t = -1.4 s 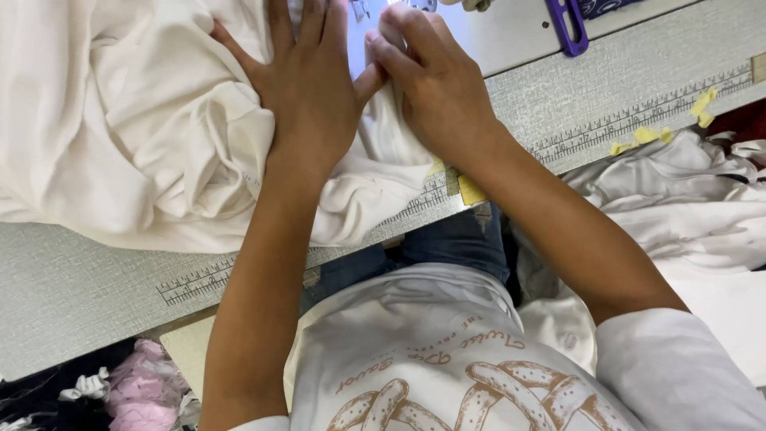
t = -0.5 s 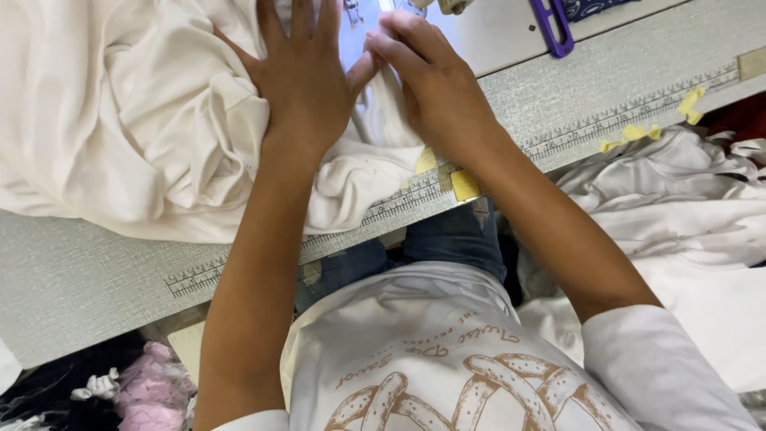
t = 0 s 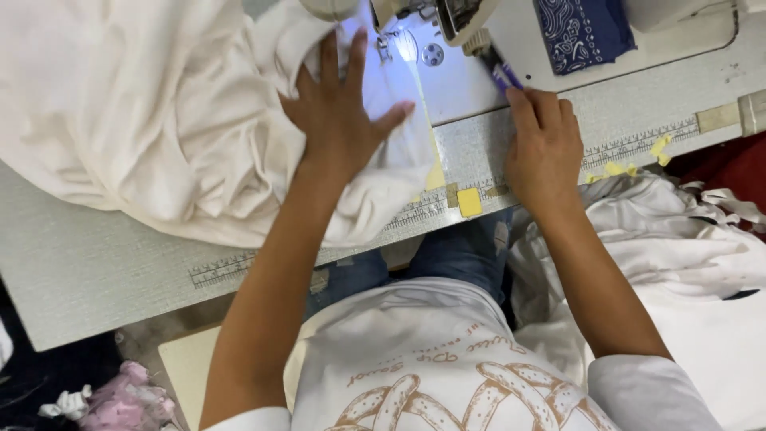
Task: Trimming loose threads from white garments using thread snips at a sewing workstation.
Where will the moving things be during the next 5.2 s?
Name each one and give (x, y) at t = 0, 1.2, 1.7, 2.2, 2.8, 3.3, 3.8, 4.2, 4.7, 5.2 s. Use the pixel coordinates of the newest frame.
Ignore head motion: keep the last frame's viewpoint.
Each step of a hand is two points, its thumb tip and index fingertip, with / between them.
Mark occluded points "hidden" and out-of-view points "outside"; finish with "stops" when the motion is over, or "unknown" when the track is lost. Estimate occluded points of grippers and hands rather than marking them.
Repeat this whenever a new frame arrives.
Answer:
white garment: (215, 126) (217, 200) (199, 189) (276, 190) (321, 130) (319, 165) (266, 152) (271, 164) (292, 155) (289, 148)
purple thread snips: (500, 72) (390, 155) (460, 108) stops
left hand: (409, 99)/(357, 29) (411, 215)/(340, 153) (296, 185)/(287, 176) (258, 254)/(245, 291) (329, 178)/(305, 179) (319, 148)/(304, 159) (295, 149)/(313, 167) (362, 187)/(324, 180) (386, 157)/(366, 139) (389, 158)/(373, 140)
right hand: (535, 123)/(511, 89) (402, 158)/(408, 150) (416, 146)/(429, 102) (564, 160)/(572, 197) (565, 120)/(573, 161) (557, 107)/(540, 151) (530, 154)/(546, 146) (542, 149)/(558, 134) (561, 102)/(578, 86) (494, 102)/(517, 68)

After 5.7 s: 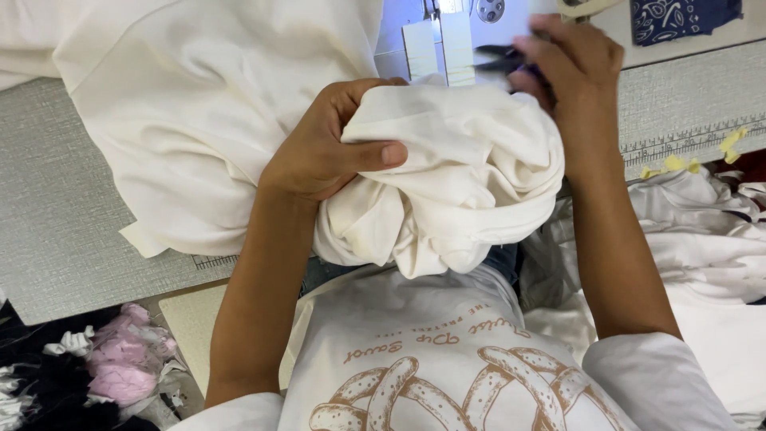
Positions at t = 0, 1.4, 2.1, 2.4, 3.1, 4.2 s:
white garment: (266, 129) (272, 147) (279, 148) (281, 148) (288, 144) (292, 148)
purple thread snips: (517, 63) (440, 191) (433, 186) (435, 186) (455, 181) (456, 184)
left hand: (402, 158)/(418, 112) (416, 126)/(422, 104) (426, 137)/(418, 131) (427, 133)/(426, 130) (429, 133)/(425, 127) (429, 147)/(405, 148)
right hand: (509, 71)/(519, 38) (486, 185)/(433, 162) (475, 161)/(418, 157) (474, 157)/(422, 170) (474, 154)/(445, 181) (485, 156)/(434, 176)

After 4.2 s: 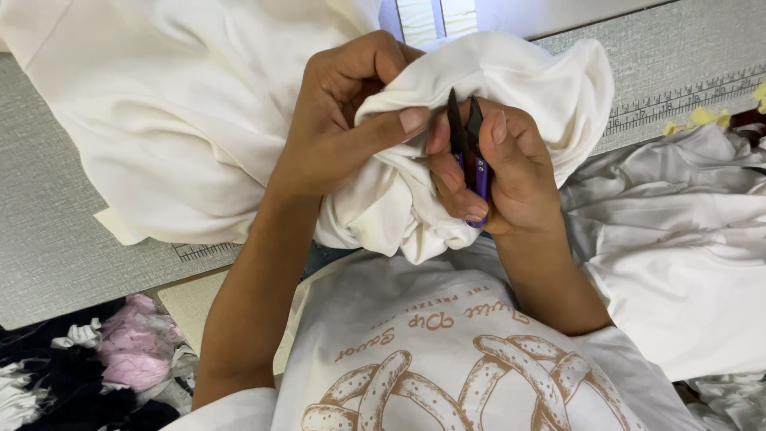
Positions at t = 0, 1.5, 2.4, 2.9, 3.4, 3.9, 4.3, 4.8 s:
left hand: (429, 112)/(400, 115) (442, 101)/(439, 88) (436, 87)/(433, 99) (442, 88)/(432, 111) (435, 89)/(430, 104) stops
right hand: (496, 119)/(435, 147) (494, 122)/(442, 155) (491, 123)/(429, 145) (491, 121)/(429, 144) (486, 142)/(434, 160) (490, 135)/(435, 159) (484, 133)/(431, 160) (489, 129)/(432, 158)

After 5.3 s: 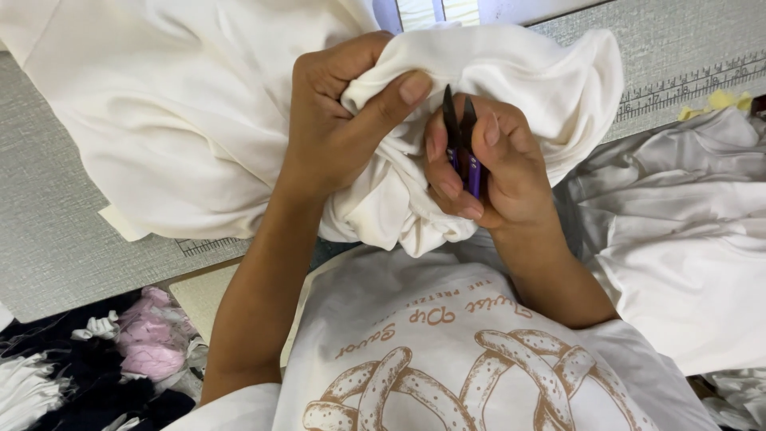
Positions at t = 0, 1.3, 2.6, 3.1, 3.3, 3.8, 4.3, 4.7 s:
purple thread snips: (462, 147) (475, 141) (474, 159) (462, 160) (465, 160) (471, 155) (459, 157) (463, 157)
left hand: (427, 75)/(427, 80) (439, 88)/(420, 101) (427, 90)/(399, 76) (430, 97)/(414, 88) (427, 100)/(414, 86) (438, 107)/(419, 105) (440, 104)/(384, 85) (436, 94)/(382, 77)
right hand: (488, 120)/(434, 155) (505, 105)/(440, 145) (499, 140)/(432, 121) (486, 124)/(414, 127) (491, 125)/(420, 128) (485, 119)/(441, 151) (475, 123)/(427, 157) (490, 127)/(426, 157)

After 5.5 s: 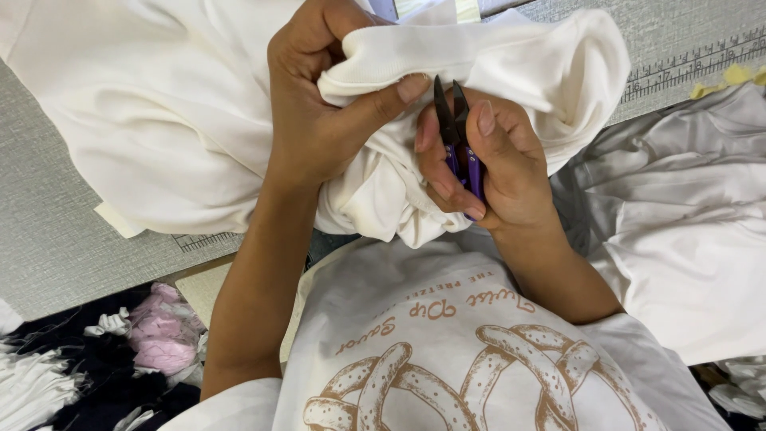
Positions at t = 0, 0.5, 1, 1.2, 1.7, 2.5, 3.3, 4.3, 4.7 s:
right hand: (483, 105)/(423, 149) (483, 106)/(425, 143) (483, 106)/(427, 152) (487, 100)/(430, 148) (489, 111)/(433, 153) (489, 100)/(427, 147) (492, 100)/(439, 147) (496, 101)/(431, 149) (492, 98)/(429, 149)

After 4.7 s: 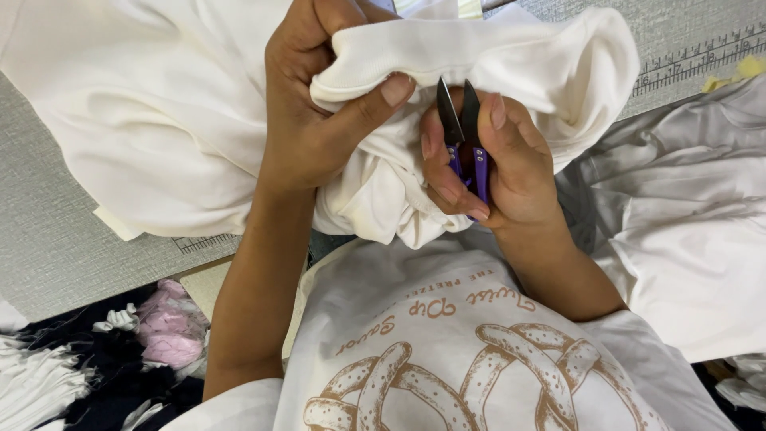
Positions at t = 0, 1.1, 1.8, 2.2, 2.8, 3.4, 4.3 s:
white garment: (247, 117) (251, 117) (253, 117) (249, 118) (245, 117) (245, 118) (232, 99)
purple thread snips: (464, 147) (468, 152) (471, 155) (478, 146) (486, 145) (452, 167) (593, 60)
left hand: (412, 80)/(368, 63) (412, 89)/(372, 66) (421, 92)/(378, 74) (394, 46)/(381, 31) (379, 35)/outside (375, 43)/(381, 41) (369, 55)/(391, 117)
right hand: (492, 97)/(429, 149) (498, 96)/(428, 171) (477, 119)/(450, 167) (511, 97)/(438, 153) (524, 97)/(444, 147) (472, 137)/(415, 164) (546, 41)/(556, 38)

